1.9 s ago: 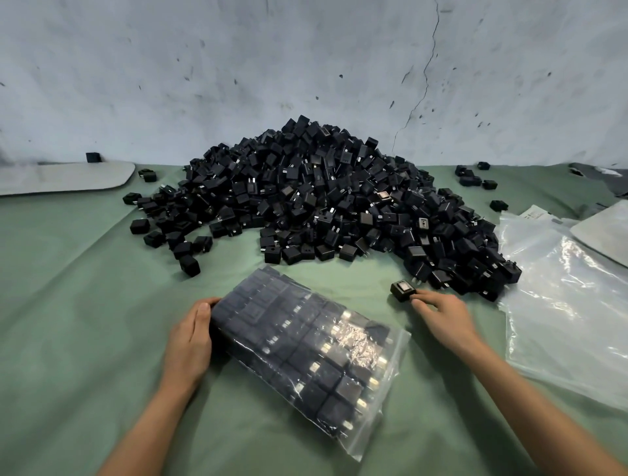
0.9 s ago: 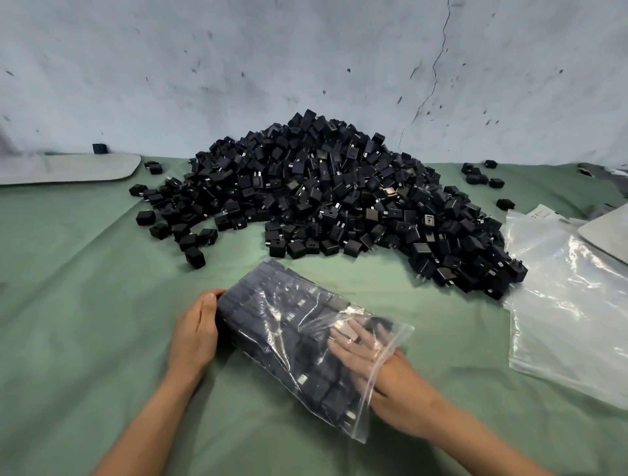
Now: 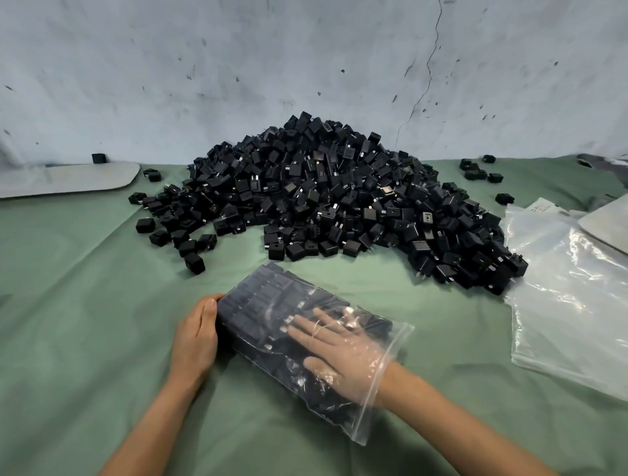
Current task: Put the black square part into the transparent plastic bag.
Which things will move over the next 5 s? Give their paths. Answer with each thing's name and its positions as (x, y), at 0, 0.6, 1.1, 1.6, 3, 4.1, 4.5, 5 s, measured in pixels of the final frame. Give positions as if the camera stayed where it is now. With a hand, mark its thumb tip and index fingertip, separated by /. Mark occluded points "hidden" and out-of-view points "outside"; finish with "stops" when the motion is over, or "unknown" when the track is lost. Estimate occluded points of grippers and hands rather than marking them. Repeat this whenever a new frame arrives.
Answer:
black square plug part: hidden (447, 272) (418, 276) (459, 325) (501, 332) (486, 344) hidden hidden
right hand: (302, 358)/(288, 324) (440, 294)/(428, 279) (416, 285)/(405, 269) (453, 358)/(452, 336) (485, 346)/(500, 320) (493, 368)/(490, 358) (394, 390)/(383, 361) (352, 377)/(341, 336)

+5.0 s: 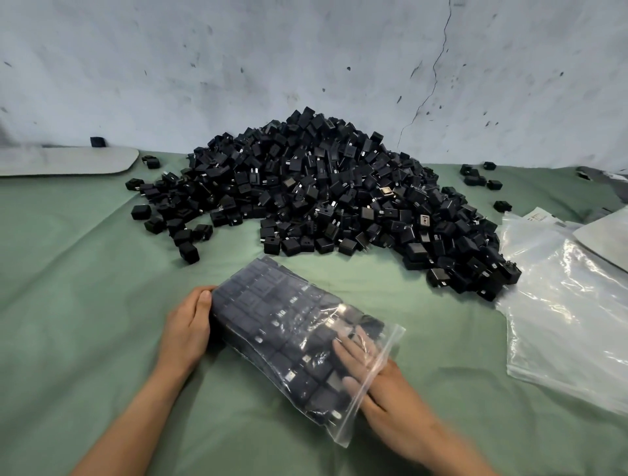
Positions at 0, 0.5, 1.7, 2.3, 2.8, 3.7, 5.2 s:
black square plug part: (438, 278) (438, 278) (438, 277) (409, 303) (405, 309) (419, 352) hidden
right hand: (340, 374)/(331, 333) (297, 339)/(298, 302) (431, 285)/(435, 267) (419, 298)/(427, 300) (420, 324)/(413, 319) (415, 385)/(401, 374) (354, 393)/(349, 350)

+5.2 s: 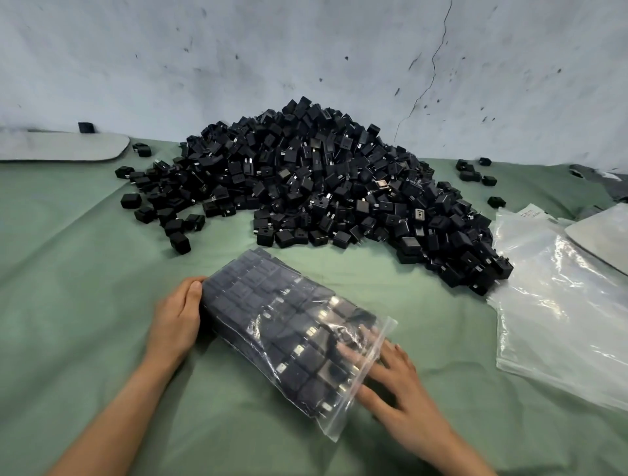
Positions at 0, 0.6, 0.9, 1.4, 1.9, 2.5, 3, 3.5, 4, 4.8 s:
black square plug part: (285, 238) (285, 238) (285, 238) (285, 238) (285, 238) hidden hidden (311, 215) (357, 343) (332, 364)
left hand: (195, 283)/(213, 283) (196, 282)/(214, 284) (196, 282)/(215, 282) (200, 281)/(215, 284) (200, 284)/(213, 281) (307, 248)/(307, 227) (276, 244)/(287, 235) (315, 223)/(317, 208) (347, 345)/(372, 334) (194, 281)/(201, 264)
right hand: (345, 385)/(341, 342) (329, 351)/(324, 310) (305, 331)/(307, 294) (286, 310)/(289, 282) (305, 328)/(298, 296) (419, 334)/(404, 352) (415, 333)/(400, 350) (417, 332)/(403, 342) (366, 378)/(342, 355) (330, 418)/(311, 398)

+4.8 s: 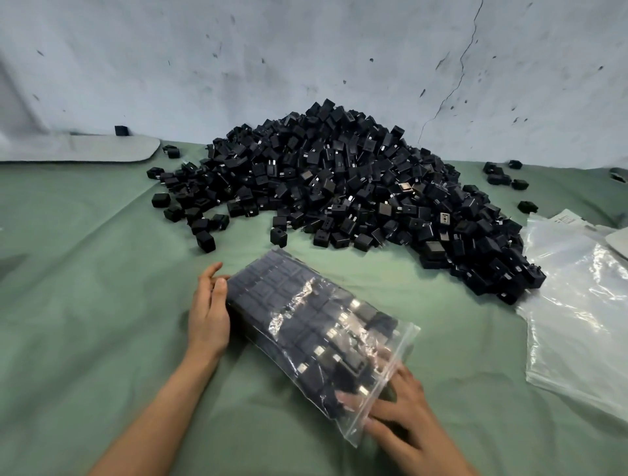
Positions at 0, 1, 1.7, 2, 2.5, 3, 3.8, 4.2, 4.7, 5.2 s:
black square plug part: (279, 237) (279, 237) (279, 237) (279, 237) (279, 237) (279, 237) (281, 233) (330, 240) (389, 315) (402, 325)
left hand: (219, 279)/(226, 263) (217, 280)/(232, 270) (217, 279)/(233, 271) (217, 280)/(233, 272) (217, 280)/(234, 272) (220, 281)/(235, 274) (284, 239)/(286, 239) (328, 255)/(331, 254) (381, 322)/(366, 317) (408, 336)/(393, 315)
right hand: (350, 422)/(332, 400) (350, 382)/(321, 364) (355, 382)/(328, 352) (348, 381)/(322, 354) (327, 374)/(298, 352) (325, 366)/(296, 337) (396, 370)/(386, 360) (404, 365)/(391, 349) (423, 352)/(400, 346) (417, 370)/(394, 348)

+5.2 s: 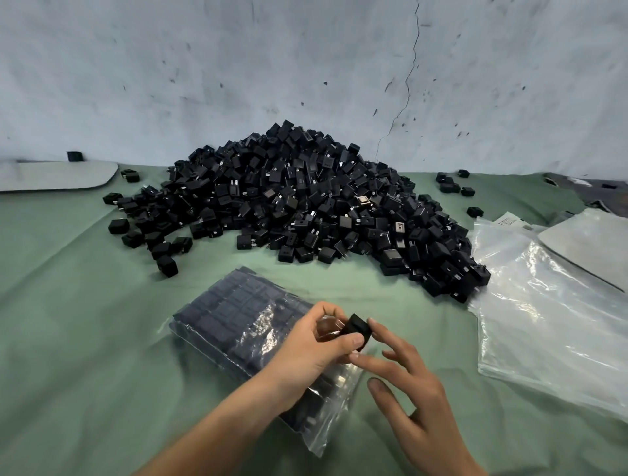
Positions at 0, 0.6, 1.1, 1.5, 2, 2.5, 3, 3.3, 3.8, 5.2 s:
black square plug part: (356, 332) (398, 369) (364, 362) (312, 358) (297, 349) (282, 341) hidden hidden hidden hidden
black square plug part: (244, 242) (244, 242) (244, 242) (244, 242) (244, 242) (244, 242) (244, 242) (244, 242) (244, 242) (389, 354)
left hand: (364, 341)/(350, 323) (382, 394)/(360, 355) (364, 362)/(357, 363) (317, 308)/(315, 306) (177, 292)/(180, 282) (172, 291)/(180, 282) (175, 293)/(184, 284) (176, 293)/(186, 285) (235, 256)/(235, 242) (367, 373)/(360, 332)
right hand: (371, 373)/(349, 354) (419, 407)/(395, 384) (365, 395)/(348, 377) (330, 403)/(310, 382) (314, 386)/(294, 366) (299, 383)/(278, 368) (293, 385)/(277, 358) (281, 369)/(272, 342) (323, 369)/(313, 352) (399, 386)/(377, 377)

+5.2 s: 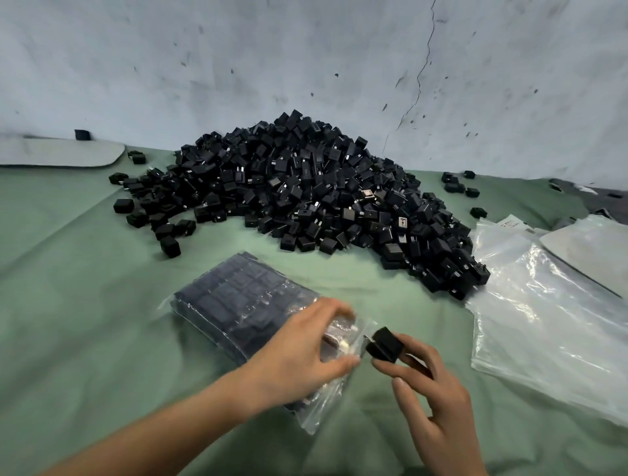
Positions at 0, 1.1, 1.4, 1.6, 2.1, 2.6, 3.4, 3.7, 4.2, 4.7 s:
left hand: (363, 358)/(358, 319) (269, 297)/(256, 259) (269, 300)/(257, 263) (269, 300)/(256, 263) (269, 300)/(258, 264) (301, 287)/(297, 274) (370, 315)/(367, 316) stops
right hand: (393, 373)/(372, 362) (311, 361)/(290, 349) (294, 348)/(276, 328) (286, 353)/(268, 333) (289, 342)/(283, 303) (350, 350)/(341, 332) (363, 323)/(364, 327) (358, 323)/(360, 326) stops

